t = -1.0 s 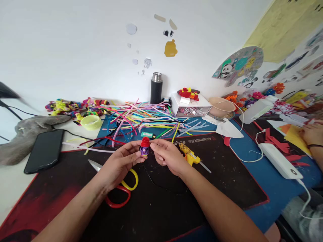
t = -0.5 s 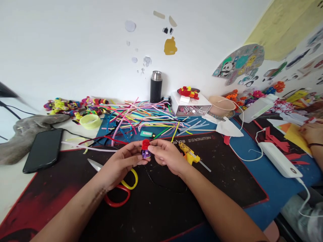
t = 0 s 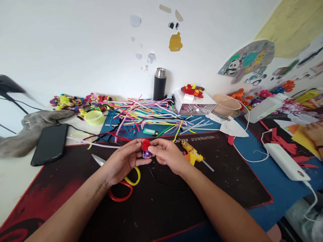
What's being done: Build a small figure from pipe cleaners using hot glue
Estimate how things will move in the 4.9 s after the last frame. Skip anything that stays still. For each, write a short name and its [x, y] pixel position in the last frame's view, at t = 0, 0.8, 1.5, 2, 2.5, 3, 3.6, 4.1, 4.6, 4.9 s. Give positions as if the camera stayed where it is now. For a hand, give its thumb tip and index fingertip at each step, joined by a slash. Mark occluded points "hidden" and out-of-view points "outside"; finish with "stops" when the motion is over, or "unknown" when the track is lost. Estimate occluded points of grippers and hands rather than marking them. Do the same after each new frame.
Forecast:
red and purple pipe cleaner figure: [146, 149] [144, 151] [145, 152] [146, 156] [146, 156] [147, 156] [148, 155] [146, 149] [148, 151] [148, 152]
left hand: [144, 144]/[148, 142] [146, 146]/[147, 144] [145, 147]/[147, 144] [148, 149]/[151, 148] [149, 150]/[150, 149] [148, 150]/[149, 148] [149, 149]/[150, 148] [145, 144]/[147, 141] [148, 146]/[149, 144] [150, 148]/[149, 144]
right hand: [147, 147]/[148, 147] [144, 151]/[148, 150] [151, 141]/[151, 142] [147, 146]/[148, 147] [146, 146]/[149, 149] [147, 146]/[149, 148] [148, 146]/[150, 148] [154, 139]/[151, 138] [150, 142]/[153, 144] [150, 143]/[154, 145]

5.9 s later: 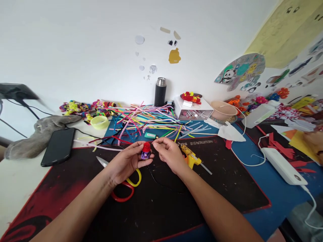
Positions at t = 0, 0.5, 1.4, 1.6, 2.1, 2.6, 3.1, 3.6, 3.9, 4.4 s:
red and purple pipe cleaner figure: [146, 151] [148, 149] [144, 143] [145, 143] [138, 139] [139, 139] [141, 143] stops
left hand: [146, 146]/[147, 143] [144, 143]/[148, 144] [136, 137]/[144, 137] [136, 137]/[144, 137] [131, 134]/[137, 133] [135, 137]/[139, 134] [139, 140]/[140, 137] [140, 141]/[141, 138] [141, 142]/[142, 139] [141, 142]/[143, 140]
right hand: [154, 142]/[154, 144] [154, 142]/[154, 145] [156, 141]/[152, 138] [155, 141]/[152, 138] [150, 137]/[147, 135] [144, 133]/[142, 133] [144, 137]/[143, 138] [144, 138]/[143, 139] stops

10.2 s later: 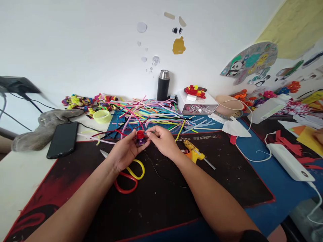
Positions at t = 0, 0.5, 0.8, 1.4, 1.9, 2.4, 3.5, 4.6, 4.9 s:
left hand: [136, 131]/[141, 132] [141, 137]/[143, 131] [144, 139]/[147, 128] [143, 137]/[146, 131] [135, 131]/[140, 130] [134, 131]/[137, 129] [134, 131]/[138, 129] [133, 130]/[136, 128] [133, 129]/[140, 128]
right hand: [148, 133]/[146, 133] [150, 132]/[147, 131] [149, 132]/[146, 130] [150, 132]/[146, 130] [150, 131]/[147, 129] [149, 130]/[147, 131] [149, 131]/[147, 132] [145, 135]/[146, 127] [141, 144]/[143, 125]

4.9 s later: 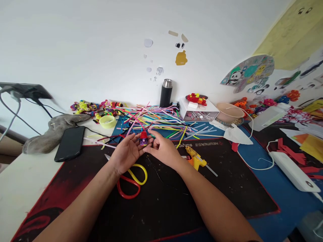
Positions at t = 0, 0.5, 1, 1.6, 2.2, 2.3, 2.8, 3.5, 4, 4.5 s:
red and purple pipe cleaner figure: [144, 138] [145, 140] [144, 140] [145, 140] [145, 142] [145, 142] [146, 144] [152, 147] [153, 152] [153, 152]
left hand: [137, 135]/[144, 133] [138, 135]/[145, 134] [141, 137]/[148, 133] [142, 136]/[150, 131] [141, 135]/[149, 133] [141, 135]/[149, 134] [143, 135]/[150, 135] [128, 128]/[133, 128] [135, 131]/[139, 133] [117, 127]/[122, 127]
right hand: [145, 149]/[147, 131] [148, 149]/[146, 133] [147, 148]/[145, 134] [146, 149]/[144, 134] [145, 146]/[145, 139] [146, 144]/[146, 139] [146, 144]/[147, 144] [151, 144]/[154, 147] [151, 148]/[155, 152] [153, 147]/[158, 150]

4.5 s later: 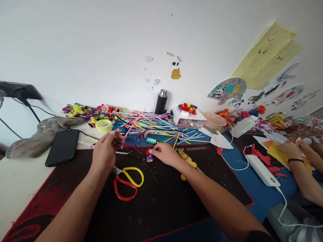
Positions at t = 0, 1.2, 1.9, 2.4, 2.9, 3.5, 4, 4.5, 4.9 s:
blue pipe cleaner: hidden [125, 135] [138, 136] [144, 147] [145, 144] [157, 162] [163, 170] [164, 159] [170, 158]
red pipe cleaner: [128, 145] [128, 145] [128, 145] [128, 145] [128, 145] [128, 145] [128, 145] [128, 145] [150, 145]
left hand: [118, 131]/[121, 131] [110, 130]/[113, 131] [141, 146]/[140, 138] [130, 133]/[136, 136] [111, 127]/[117, 133] [133, 135]/[135, 148] [135, 137]/[135, 150] [134, 134]/[139, 141] [145, 143]/[143, 148]
right hand: [149, 151]/[153, 154] [130, 135]/[134, 140] [137, 126]/[142, 133] [139, 144]/[144, 150] [144, 148]/[151, 154] [158, 159]/[158, 164] [145, 155]/[145, 156] [146, 147]/[147, 149] [159, 138]/[157, 142]

